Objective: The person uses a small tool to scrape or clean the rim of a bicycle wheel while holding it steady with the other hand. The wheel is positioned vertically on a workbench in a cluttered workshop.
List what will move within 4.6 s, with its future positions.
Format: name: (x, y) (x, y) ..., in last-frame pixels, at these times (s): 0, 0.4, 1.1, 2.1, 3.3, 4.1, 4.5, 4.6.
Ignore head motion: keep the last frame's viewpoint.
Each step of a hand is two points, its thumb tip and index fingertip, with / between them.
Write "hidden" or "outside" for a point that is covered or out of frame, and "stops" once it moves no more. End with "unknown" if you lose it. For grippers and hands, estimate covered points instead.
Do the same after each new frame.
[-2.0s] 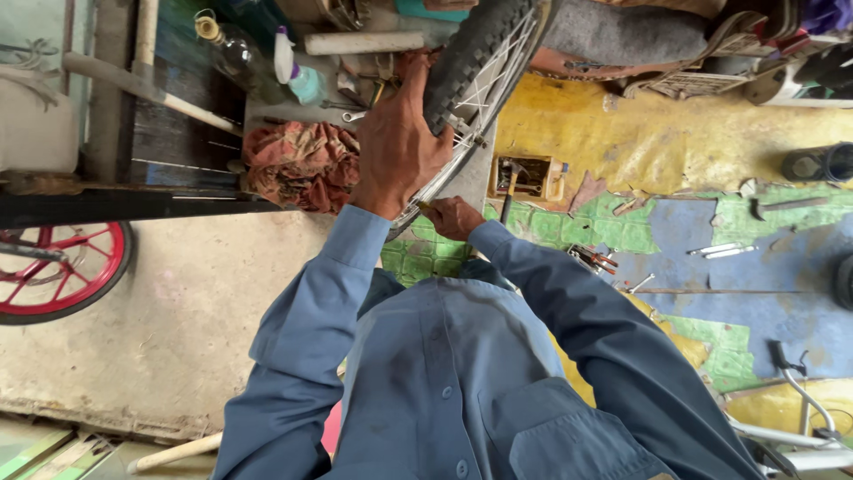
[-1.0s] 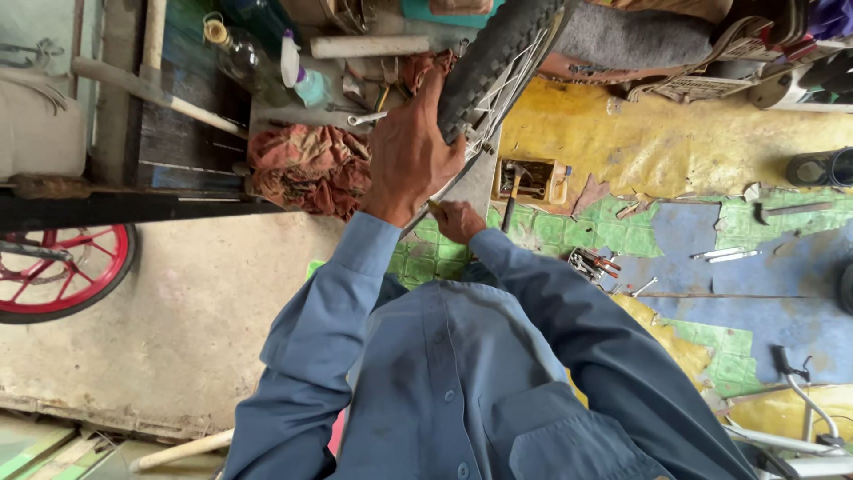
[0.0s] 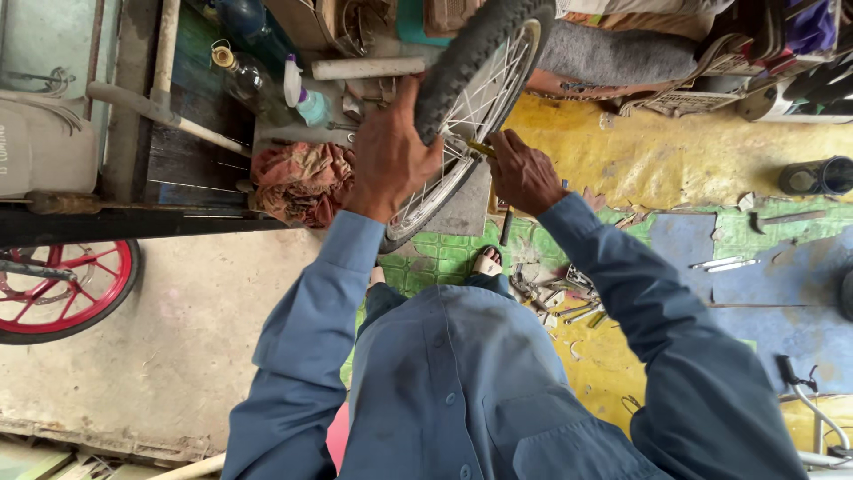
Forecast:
bicycle wheel with white spokes and knobby tire: (453, 123) (479, 109) (488, 96) (480, 102) (478, 124) (462, 120) (490, 102) (497, 98)
small yellow utility knife: (484, 149) hidden hidden (512, 139) hidden (443, 217) (449, 209) (450, 206)
left hand: (442, 134)/(422, 91) (477, 120)/(456, 61) (491, 101)/(470, 32) (476, 102)/(453, 39) (472, 154)/(446, 99) (449, 94)/(420, 34) (503, 58)/(486, 4) (519, 43)/(502, 5)
right hand: (491, 157)/(491, 142) (499, 146)/(497, 139) (498, 142)/(502, 133) (522, 151)/(519, 143) (433, 215)/(434, 211) (439, 216)/(442, 215) (447, 210)/(449, 210) (448, 208)/(452, 209)

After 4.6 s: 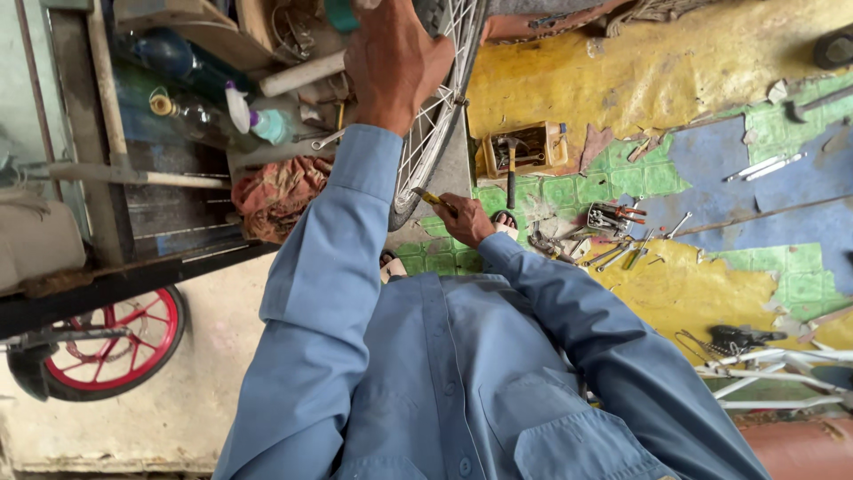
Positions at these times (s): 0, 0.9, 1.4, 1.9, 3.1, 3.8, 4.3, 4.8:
bicycle wheel with white spokes and knobby tire: (433, 87) (426, 108) (416, 110) (412, 106) (407, 113) (408, 108) (411, 114) (431, 109)
left hand: (439, 23)/outside (427, 105)/(380, 42) (397, 81)/(354, 28) (392, 73)/(350, 19) (388, 88)/(335, 39) (386, 87)/(331, 37) (401, 112)/(347, 56) (433, 137)/(386, 81)
right hand: (429, 202)/(435, 202) (430, 209)/(435, 211) (427, 213)/(434, 219) (426, 217)/(433, 221) (428, 214)/(430, 214) (434, 216)/(438, 218) (428, 210)/(425, 207) (429, 210)/(432, 209)

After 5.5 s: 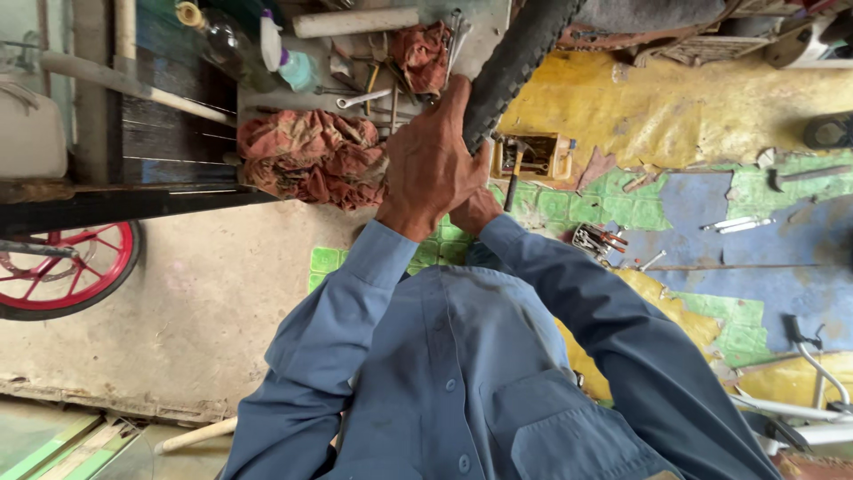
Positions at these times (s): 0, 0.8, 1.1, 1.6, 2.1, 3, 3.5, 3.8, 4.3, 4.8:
bicycle wheel with white spokes and knobby tire: (494, 101) (495, 90) (481, 91) (490, 80) (528, 42) (560, 41) (571, 44) (550, 82) (539, 115) (542, 117)
small yellow utility knife: hidden (450, 203) (437, 199) (439, 199) (476, 172) (499, 173) (504, 179) (507, 194) (490, 209) (493, 211)
left hand: (487, 140)/(463, 78) (485, 125)/(464, 73) (477, 119)/(447, 48) (478, 81)/(456, 14) (531, 12)/outside outside (579, 1)/outside (535, 87)/(508, 1) (525, 113)/(499, 30) (526, 114)/(499, 42)
right hand: (445, 197)/(442, 190) (443, 201)/(442, 198) (434, 195)/(437, 192) (434, 190)/(436, 191) (462, 164)/(459, 154) (491, 164)/(488, 165) (485, 167)/(483, 149) (492, 178)/(492, 180) (487, 206)/(488, 205) (487, 208)/(487, 204)

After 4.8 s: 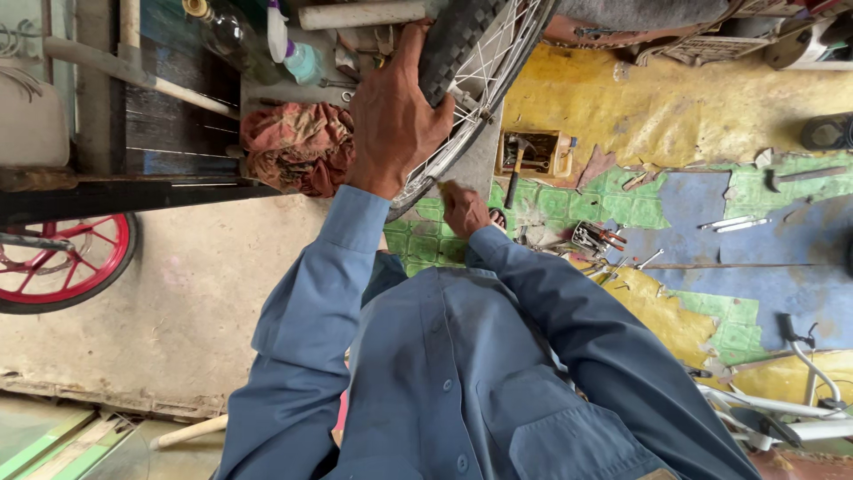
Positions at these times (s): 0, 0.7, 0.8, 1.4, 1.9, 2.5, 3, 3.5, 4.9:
bicycle wheel with white spokes and knobby tire: (461, 93) (466, 91) (471, 90) (483, 80) (489, 77) (497, 74) (480, 69) (464, 60) (462, 59)
small yellow utility knife: (443, 188) (445, 188) (454, 176) (447, 180) (456, 169) (464, 173) (471, 177) (464, 174) (465, 163)
left hand: (449, 92)/(417, 25) (463, 102)/(429, 30) (464, 103)/(429, 28) (475, 97)/(440, 22) (484, 94)/(448, 16) (487, 98)/(452, 19) (470, 65)/(435, 2) (439, 29)/outside (447, 16)/outside
right hand: (437, 185)/(436, 182) (440, 180)/(438, 178) (444, 176)/(446, 176) (441, 169)/(436, 166) (445, 164)/(441, 163) (451, 173)/(451, 160) (454, 165)/(454, 165) (452, 164)/(456, 169) (457, 160)/(458, 161)

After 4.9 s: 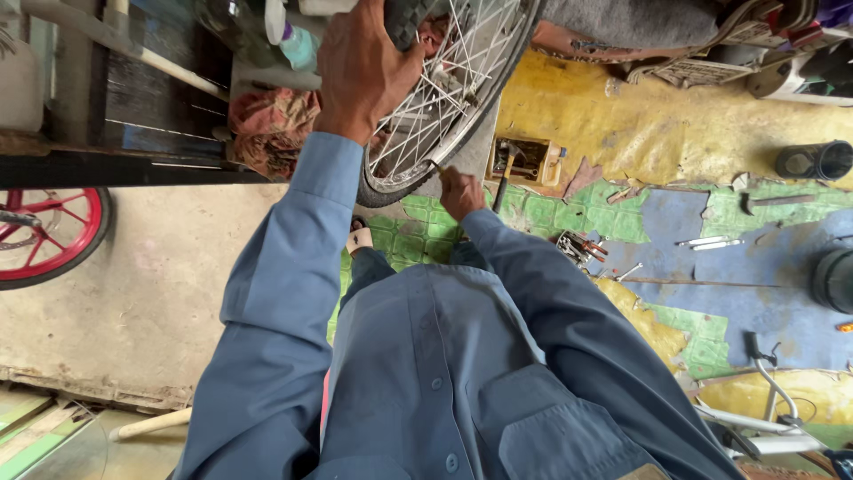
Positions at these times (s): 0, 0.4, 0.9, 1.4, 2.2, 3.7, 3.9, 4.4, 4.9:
bicycle wheel with white spokes and knobby tire: (440, 77) (440, 79) (445, 77) (446, 81) (448, 84) (452, 88) (453, 88) (444, 83) (450, 81)
left hand: (428, 37)/outside (424, 42)/outside (427, 41)/outside (429, 47)/outside (425, 47)/outside (427, 62)/outside (433, 62)/outside (416, 56)/outside (425, 59)/outside
right hand: (433, 167)/(434, 168) (433, 167)/(435, 166) (433, 168)/(435, 164) (434, 178)/(434, 166) (434, 184)/(434, 172) (442, 191)/(437, 179) stops

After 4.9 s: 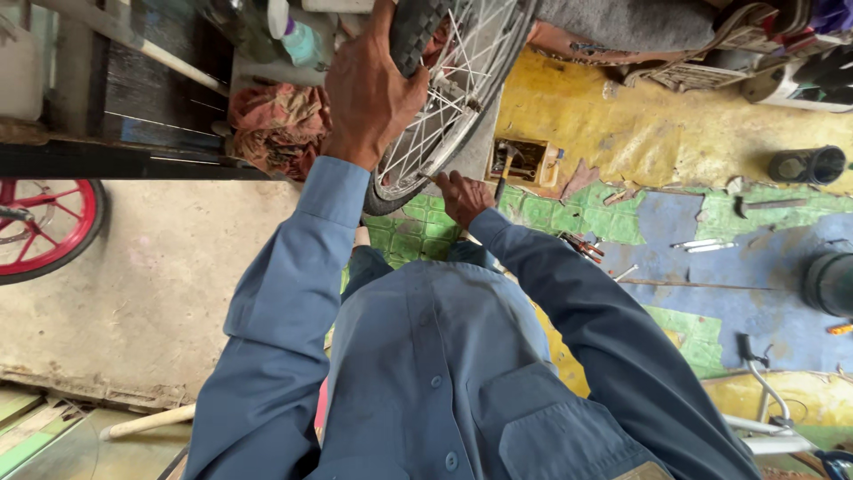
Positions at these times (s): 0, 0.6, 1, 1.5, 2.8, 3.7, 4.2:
small yellow utility knife: (435, 180) (437, 184) (433, 192) (433, 190) (429, 197) stops
left hand: (420, 61)/outside (413, 59)/outside (413, 57)/outside (419, 62)/(394, 5) (429, 90)/(389, 20) stops
right hand: (437, 184)/(428, 170) (430, 190)/(425, 176) (430, 190)/(426, 181) (426, 190)/(428, 185) (416, 185)/(425, 210) stops

